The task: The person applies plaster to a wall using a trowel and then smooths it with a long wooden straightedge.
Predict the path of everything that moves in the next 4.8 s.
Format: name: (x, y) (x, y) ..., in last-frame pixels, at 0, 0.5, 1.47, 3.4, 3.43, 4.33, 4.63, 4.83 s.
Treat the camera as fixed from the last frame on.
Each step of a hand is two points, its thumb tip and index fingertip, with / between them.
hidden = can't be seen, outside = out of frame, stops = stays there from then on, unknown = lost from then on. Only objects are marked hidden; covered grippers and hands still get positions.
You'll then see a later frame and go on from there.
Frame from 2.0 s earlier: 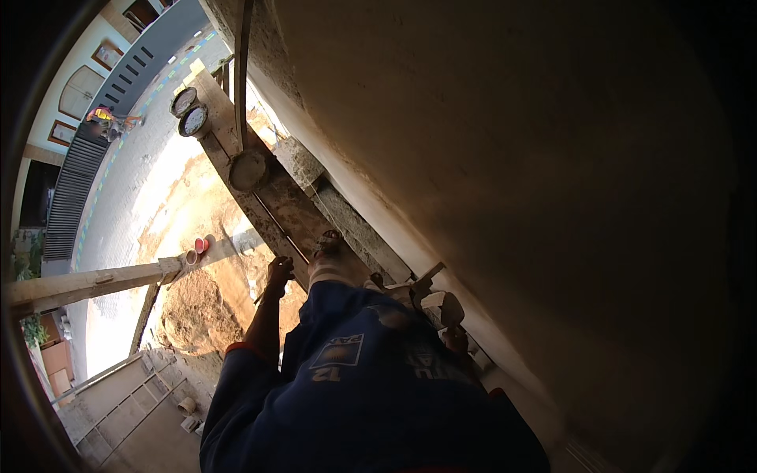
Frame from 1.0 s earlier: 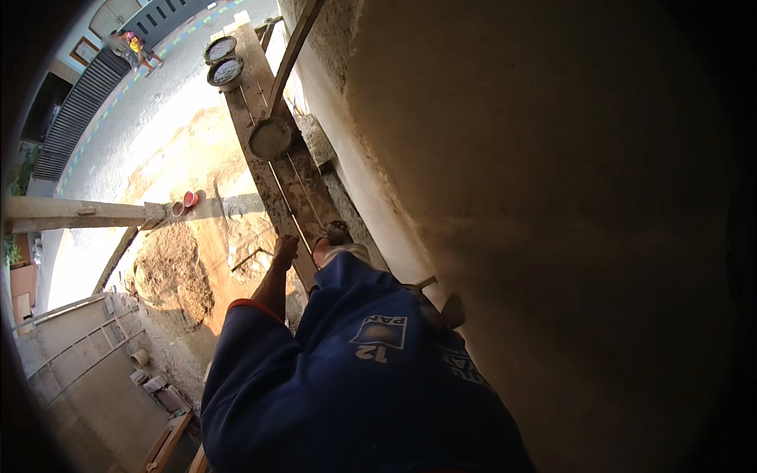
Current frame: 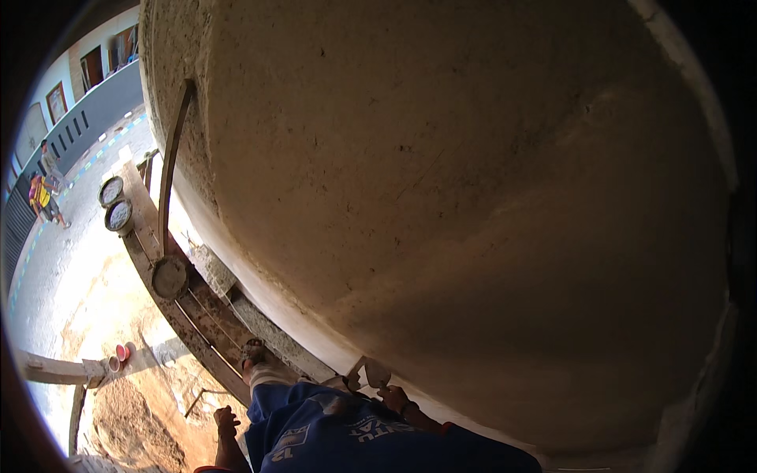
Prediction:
metal trowel with wooden handle: (377, 375) (383, 392) (379, 375) (198, 253) (193, 257) (198, 281) (202, 277) (202, 263)
left hand: (228, 405)/(229, 408) (222, 365)/(219, 365) (227, 398)/(231, 405) (202, 340)/(183, 336) stops
right hand: (379, 389)/(382, 396) (374, 397)/(377, 402) (384, 391)/(386, 397) (202, 257)/(203, 256) (203, 259)/(203, 258) (203, 292)/(206, 294) (209, 286)/(211, 289) (207, 276)/(208, 276)

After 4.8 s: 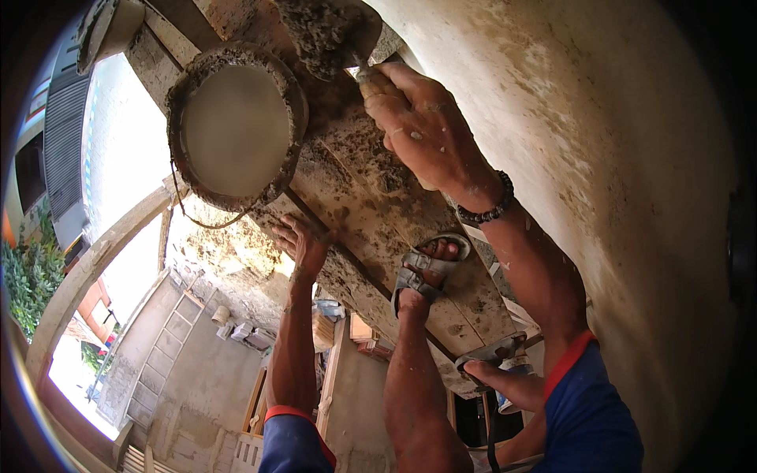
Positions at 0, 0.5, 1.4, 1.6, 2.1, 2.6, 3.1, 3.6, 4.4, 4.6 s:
metal trowel with wooden handle: (343, 35) (314, 9) (386, 129) (387, 76) (388, 141) (435, 225) (311, 132) (478, 183) (392, 146) (264, 132)
left hand: (333, 232)/(285, 219) (333, 234)/(282, 219) (333, 227)/(285, 218) (338, 211)/(285, 207) (398, 166)/(346, 154) (424, 193)/(386, 172) (361, 238)/(321, 223) (397, 227)/(364, 207) (280, 244)/(259, 241) (195, 212)/(200, 208)
right hand: (376, 101)/(376, 96) (345, 69)/(350, 55) (440, 157)/(430, 141) (439, 115)/(436, 98) (436, 159)/(433, 130) (437, 237)/(442, 225) (359, 194)/(352, 145) (502, 239)/(504, 222) (431, 254)/(431, 215) (311, 211)/(318, 169)

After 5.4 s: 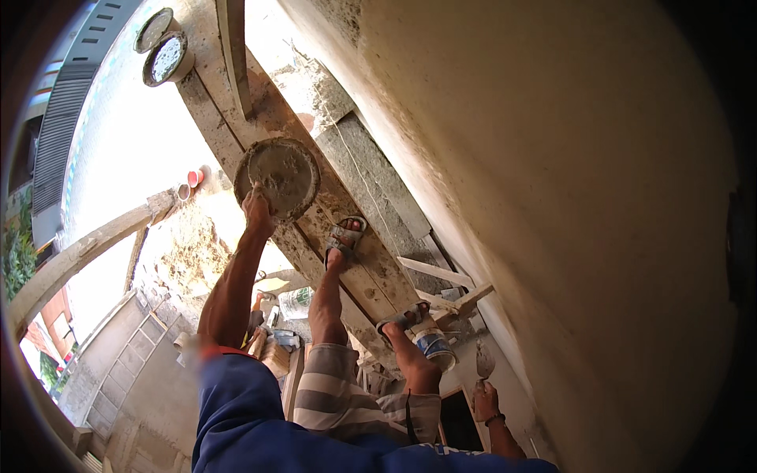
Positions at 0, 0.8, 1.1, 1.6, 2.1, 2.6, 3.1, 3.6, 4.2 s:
metal trowel with wooden handle: (484, 362) (489, 410) (487, 419) (447, 347) (384, 273) (384, 269) (368, 266) (378, 280) (362, 265)
bucket of wet plaster with wire handle: (278, 180) (408, 297) (399, 302) (370, 275) (372, 272) (376, 269) (373, 265) stops
left hand: (257, 184)/(262, 194) (419, 312)/(411, 318) (407, 320)/(401, 322) (382, 295)/(378, 300) (357, 300)/(358, 297) (340, 290)/(336, 284) (355, 302)/(356, 298) stops
right hand: (475, 389)/(478, 391) (479, 428)/(478, 425) (483, 436)/(480, 437) (451, 367)/(457, 353) (390, 284)/(394, 278) (398, 288)/(398, 286) (386, 282)/(387, 275) (394, 307)/(396, 302) (391, 286)/(387, 271)

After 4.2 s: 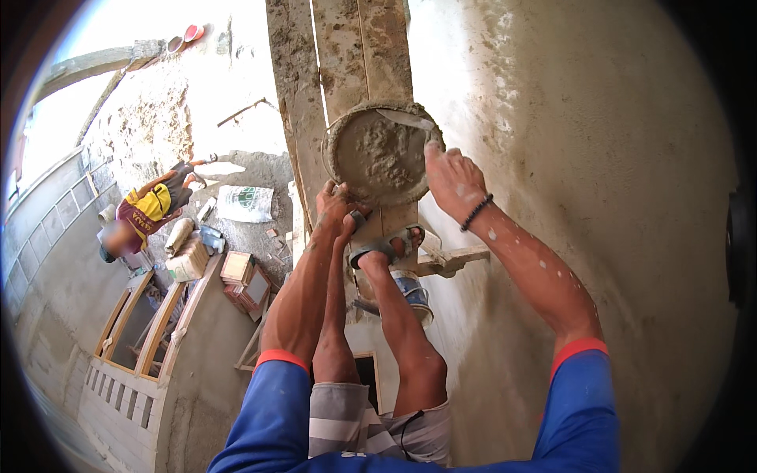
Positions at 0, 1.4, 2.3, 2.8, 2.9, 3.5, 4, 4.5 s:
metal trowel with wooden handle: (410, 121) (408, 149) (424, 168) (410, 175) (409, 165) (394, 166) (379, 165) (391, 151)
left hand: (347, 185)/(349, 183) (347, 187)/(349, 182) (347, 187)/(348, 181) (347, 186)/(346, 180) (346, 188)/(345, 182) (348, 208)/(330, 196) (349, 189)/(346, 182) (358, 191)/(336, 168)
right hand: (440, 170)/(441, 147) (415, 199)/(421, 199) (411, 188)/(418, 194) (408, 211)/(408, 206) (408, 209)/(416, 194) (404, 196)/(407, 191) (405, 211)/(406, 203) (407, 197)/(409, 188)

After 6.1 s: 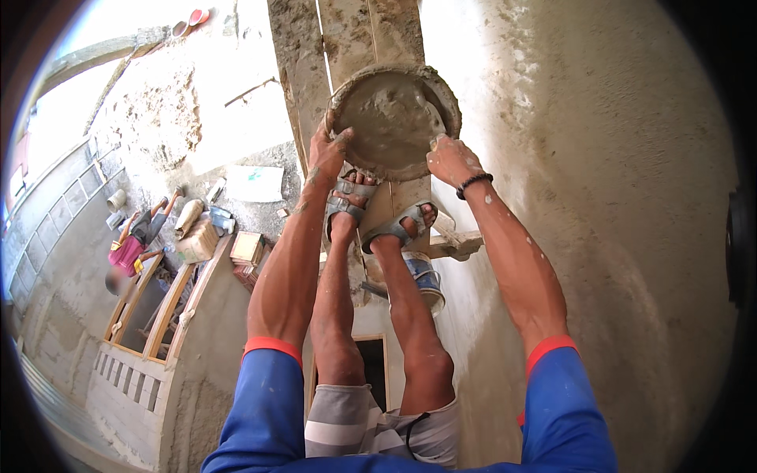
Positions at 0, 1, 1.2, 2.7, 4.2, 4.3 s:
metal trowel with wooden handle: (433, 118) (407, 118) (384, 118) (414, 135) (484, 175) (578, 246)
left hand: (349, 130)/(335, 109) (355, 137)/(332, 112) (352, 138)/(333, 112) (347, 136)/(328, 117) (318, 190)/(297, 166) (301, 202)/(282, 178)
right hand: (429, 154)/(436, 149) (416, 182)/(423, 165) (403, 179)/(408, 171) (420, 186)/(428, 171) (521, 271)/(531, 256) (570, 327)/(581, 302)

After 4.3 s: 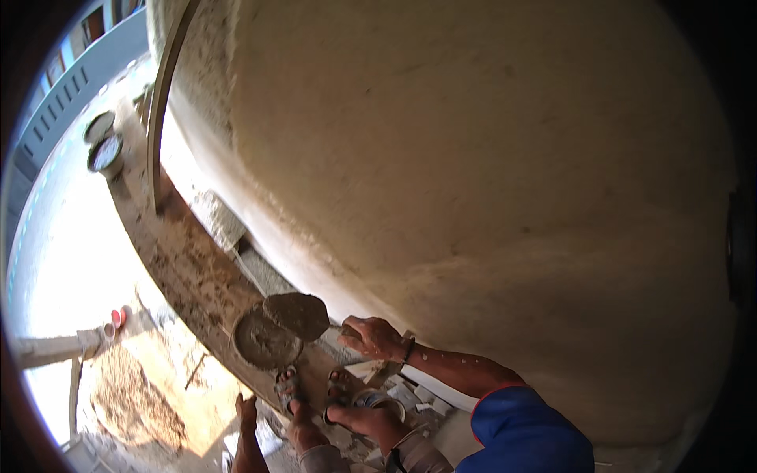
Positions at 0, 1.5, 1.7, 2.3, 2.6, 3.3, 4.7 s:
metal trowel with wooden handle: (303, 317) hidden hidden (306, 348) (287, 323) (271, 337) hidden
left hand: (252, 394)/(238, 390) (245, 436)/(243, 433) (239, 439)/(237, 445) (351, 411)/(339, 402) (356, 403)/(349, 396) (335, 410)/(323, 401) (261, 437)/(253, 432)

